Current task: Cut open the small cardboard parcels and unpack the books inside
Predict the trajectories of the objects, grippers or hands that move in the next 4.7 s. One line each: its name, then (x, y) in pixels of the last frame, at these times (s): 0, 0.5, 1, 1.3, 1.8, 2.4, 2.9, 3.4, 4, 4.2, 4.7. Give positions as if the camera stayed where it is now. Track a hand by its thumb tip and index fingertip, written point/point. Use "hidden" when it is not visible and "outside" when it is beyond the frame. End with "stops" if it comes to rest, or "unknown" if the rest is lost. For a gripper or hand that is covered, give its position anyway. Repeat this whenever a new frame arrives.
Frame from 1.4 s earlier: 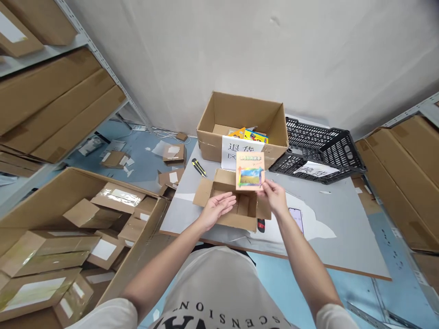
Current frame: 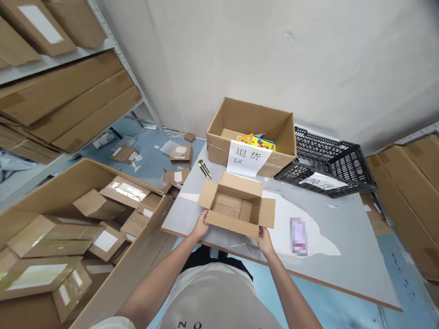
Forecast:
small cardboard box with open flaps: (236, 206) (202, 196) (176, 157) stops
left hand: (217, 222)/(216, 214) (183, 203)/(180, 205) (133, 169)/(121, 157) (150, 199)/(147, 183) (208, 213)/(208, 194) (249, 223)/(244, 204) (245, 221)/(239, 204) (243, 220)/(236, 203) (233, 221)/(226, 203) (221, 223)/(213, 206) (147, 237)/(130, 222)
right hand: (253, 232)/(254, 225) (218, 225)/(218, 217) (174, 185)/(186, 167) (194, 218)/(203, 202) (259, 238)/(270, 226) (296, 247)/(307, 240) (290, 242)/(299, 238) (291, 241)/(301, 237) (277, 221)/(283, 213) (263, 216)/(272, 205) (208, 201)/(212, 184)

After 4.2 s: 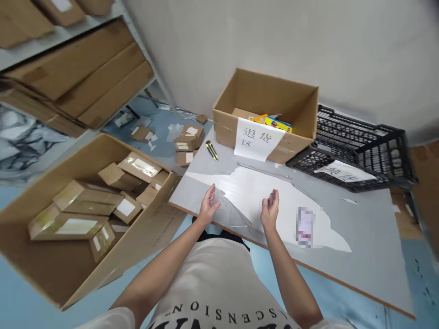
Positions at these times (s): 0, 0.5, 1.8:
left hand: (219, 202)/(214, 185) (146, 205)/(133, 190) (42, 235)/(25, 236)
right hand: (265, 200)/(277, 191) (207, 179)/(214, 162) (95, 184)/(94, 172)

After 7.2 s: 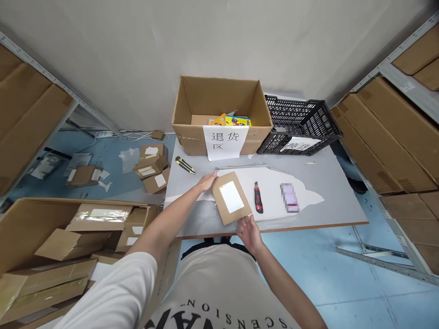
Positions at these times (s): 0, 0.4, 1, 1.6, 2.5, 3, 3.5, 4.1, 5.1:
right hand: (253, 215)/(242, 211) (251, 186)/(242, 193) (252, 200)/(250, 195) (245, 212)/(244, 204) (249, 197)/(247, 201) (250, 193)/(247, 203) (255, 196)/(249, 194) (251, 202)/(248, 203) (246, 195)/(246, 196)

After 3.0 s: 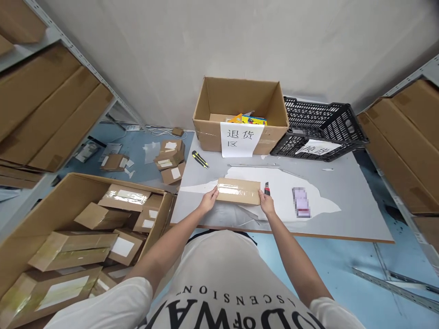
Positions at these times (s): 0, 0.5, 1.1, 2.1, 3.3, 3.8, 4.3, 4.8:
left hand: (219, 191)/(218, 186) (215, 192)/(216, 186) (217, 195)/(219, 195) (220, 192)/(220, 190) (216, 204)/(219, 197) (216, 189)/(216, 192) (219, 192)/(219, 189) (212, 196)/(213, 192)
right hand: (260, 191)/(256, 200) (265, 194)/(259, 193) (260, 199)/(257, 201) (256, 193)/(256, 194) (255, 208)/(253, 202) (258, 195)/(257, 195) (256, 191)/(256, 196) (262, 200)/(261, 196)

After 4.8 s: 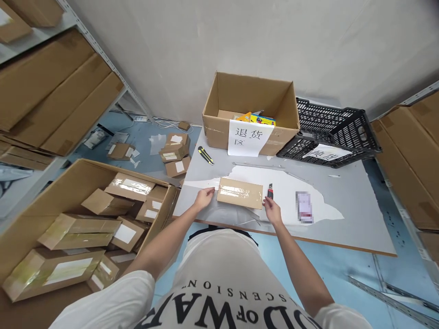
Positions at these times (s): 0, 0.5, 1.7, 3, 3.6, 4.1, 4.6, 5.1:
red and black utility knife: (270, 195) (270, 195) (276, 196) (271, 206) (275, 209) (274, 214) (274, 224) (285, 227)
left hand: (215, 193)/(216, 189) (220, 203)/(221, 196) (234, 209)/(238, 181) stops
right hand: (265, 202)/(264, 197) (257, 210)/(255, 203) (274, 204)/(277, 193) (274, 211)/(274, 201) (277, 216)/(274, 206) (275, 221)/(274, 210) (276, 231)/(274, 219) (286, 231)/(287, 218)

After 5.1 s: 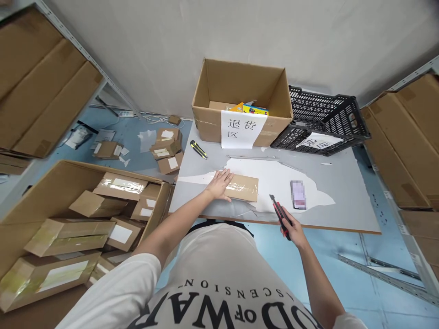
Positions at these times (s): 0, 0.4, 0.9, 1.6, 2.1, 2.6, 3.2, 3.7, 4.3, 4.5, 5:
red and black utility knife: (281, 216) (256, 185) (226, 185) (230, 184) (234, 185) (253, 186) (269, 192) (280, 193) (269, 188) (269, 186) (263, 180)
left hand: (231, 201)/(233, 175) (221, 204)/(227, 194) (221, 204)/(227, 193) (219, 198)/(226, 192) (220, 197)/(226, 192) (218, 197)/(226, 192) (220, 198)/(227, 193) (219, 198)/(228, 192) (222, 197)/(225, 188) (215, 183)/(214, 177) (217, 180)/(219, 177)
right hand: (282, 219)/(282, 207) (264, 197)/(259, 181) (238, 189)/(225, 182) (239, 186)/(225, 182) (242, 187)/(228, 183) (265, 189)/(248, 187) (290, 196)/(267, 192) (296, 205)/(283, 191) (267, 199)/(275, 188) (265, 199)/(275, 187) (262, 191)/(267, 178)

